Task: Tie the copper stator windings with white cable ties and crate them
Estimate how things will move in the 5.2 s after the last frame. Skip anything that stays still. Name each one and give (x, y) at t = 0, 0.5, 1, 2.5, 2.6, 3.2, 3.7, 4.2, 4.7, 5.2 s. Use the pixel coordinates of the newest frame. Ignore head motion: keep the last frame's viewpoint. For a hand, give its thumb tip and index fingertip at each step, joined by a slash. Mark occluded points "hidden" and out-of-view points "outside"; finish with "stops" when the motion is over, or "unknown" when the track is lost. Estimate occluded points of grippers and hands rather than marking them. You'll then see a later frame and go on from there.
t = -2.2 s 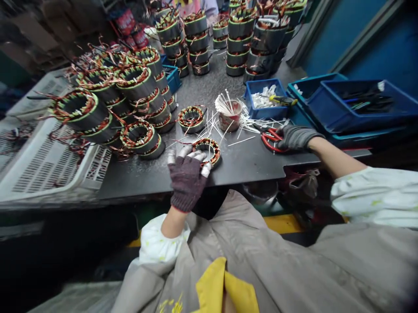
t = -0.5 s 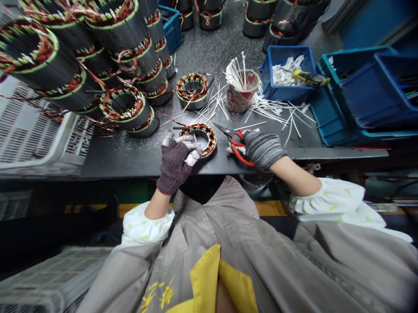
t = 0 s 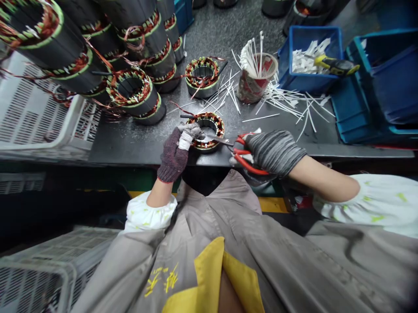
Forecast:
copper-wound stator: (206, 131) (204, 134) (103, 66) (112, 67) stops
copper-wound stator: (202, 76) (202, 76) (202, 76) (212, 135) (218, 137) (215, 133) (211, 136) (210, 136) (209, 131) (210, 132)
red-handled scissors: (239, 150) (301, 119) stops
left hand: (187, 132)/(195, 130) (215, 156)/(206, 149) (143, 92)/(125, 88) unknown
right hand: (234, 154)/(246, 144) (245, 138)/(248, 122) (232, 144)/(230, 130) (220, 150)/(217, 143) (244, 126)/(241, 126) (213, 154)/(218, 147) (230, 133)/(229, 134) (246, 67)/(245, 66) (271, 99)/(265, 99) (247, 182)/(232, 183)

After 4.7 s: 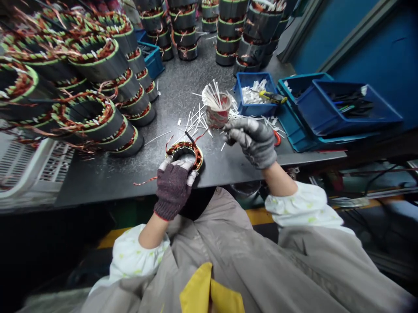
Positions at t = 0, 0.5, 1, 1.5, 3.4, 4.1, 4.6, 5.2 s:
copper-wound stator: (185, 158) (187, 159) (186, 158) (185, 158) (193, 164) (192, 167) (188, 165) (183, 161)
white cable tie: hidden (206, 181) (192, 161) (199, 170) (202, 166) (200, 140) hidden hidden
left hand: (193, 173)/(193, 163) (192, 174)/(194, 165) (189, 169)/(187, 156) (194, 171)/(197, 162) (202, 182)/(203, 176) (194, 187)/(200, 181) (195, 183)/(201, 174) (192, 173)/(194, 165)
right hand: (227, 131)/(225, 129) (223, 203)/(211, 206) (208, 185)/(196, 185) (199, 171)/(201, 171) (206, 157)/(205, 162) (198, 164)/(199, 167) (217, 119)/(219, 120) (223, 93)/(222, 99)

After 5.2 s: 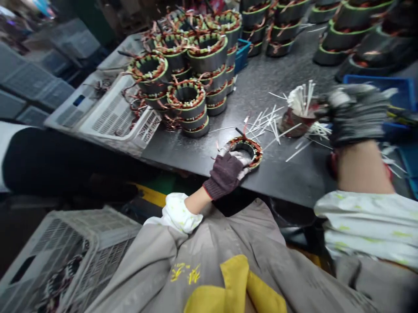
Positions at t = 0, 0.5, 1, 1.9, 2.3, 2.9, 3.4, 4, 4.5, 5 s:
copper-wound stator: (244, 153) (245, 153) (244, 151) (245, 151) (244, 150) (244, 150) (244, 151) (244, 150) (246, 153) (254, 158)
white cable tie: hidden hidden (259, 172) (260, 165) (258, 163) (259, 163) (259, 164) (271, 170) (263, 172) (291, 178)
left hand: (247, 168)/(251, 161) (244, 169)/(249, 164) (246, 166)/(247, 162) (248, 168)/(255, 161) (250, 171)/(256, 162) (252, 171)/(255, 164) (254, 166)/(255, 161) (251, 166)/(252, 161) (248, 169)/(248, 166) (232, 171)/(240, 163)
right hand: (323, 92)/(317, 99) (314, 165)/(295, 162) (270, 193)/(257, 194) (258, 167)/(258, 168) (255, 165)/(255, 166) (252, 169)/(252, 172) (257, 161)/(259, 165) (280, 159)/(279, 164) (272, 167)/(267, 174) (259, 173)/(254, 166)

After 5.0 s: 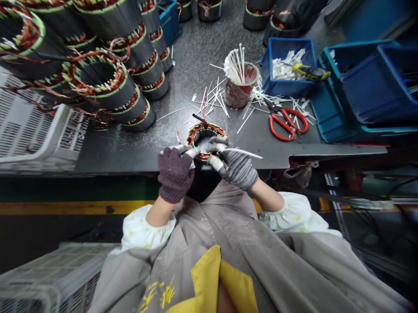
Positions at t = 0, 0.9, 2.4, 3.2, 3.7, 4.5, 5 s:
copper-wound stator: (206, 142) (198, 146) (200, 134) (199, 134) (198, 133) (210, 146) (206, 134)
white cable tie: (242, 152) (226, 120) (205, 91) (206, 91) (205, 90) hidden hidden
white cable tie: hidden hidden (210, 149) (211, 150) (222, 166) (221, 151) (206, 132)
left hand: (190, 161)/(196, 150) (204, 164)/(211, 155) (203, 148)/(204, 142) (205, 155)/(209, 149) (204, 152)/(206, 144) (214, 164)/(215, 160) (201, 150)/(202, 144)
right hand: (213, 156)/(209, 150) (225, 83)/(228, 80) (211, 149)/(214, 151) (207, 151)/(206, 152) (210, 148)/(215, 154) (245, 127)/(234, 135) (278, 127)/(288, 125)

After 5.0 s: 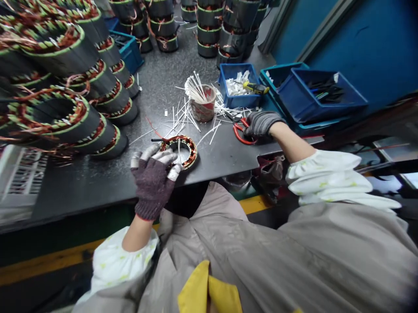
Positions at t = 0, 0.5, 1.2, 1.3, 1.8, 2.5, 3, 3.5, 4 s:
copper-wound stator: (180, 152) (180, 153) (179, 154) (179, 154) (179, 153) (179, 155) (180, 154) (183, 157) (85, 138)
red-handled scissors: (244, 129) (264, 135) (216, 160) (216, 161) (215, 161) (218, 160) (215, 165) (247, 133) (247, 133)
left hand: (177, 167)/(177, 162) (179, 165)/(178, 165) (179, 164)/(178, 167) (179, 165)/(178, 166) (179, 164)/(178, 166) (165, 162)/(172, 161) (163, 161)/(171, 160) (196, 174)/(184, 167) (92, 161)/(81, 154)
right hand: (243, 134)/(250, 131) (247, 146)/(248, 142) (209, 168)/(213, 155) (212, 167)/(216, 156) (211, 166)/(217, 157) (212, 166)/(219, 151) (211, 168)/(218, 155) unknown

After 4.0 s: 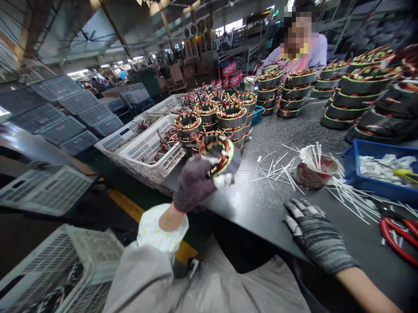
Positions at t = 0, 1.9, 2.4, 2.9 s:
copper-wound stator: (220, 156) hidden hidden (207, 131)
white plastic crate of stators: (59, 274) outside outside outside
left hand: (232, 175)/(222, 167) outside unknown
right hand: (288, 218)/(284, 206) (197, 206)/(189, 190) (197, 208)/(188, 193) (196, 205)/(197, 191)

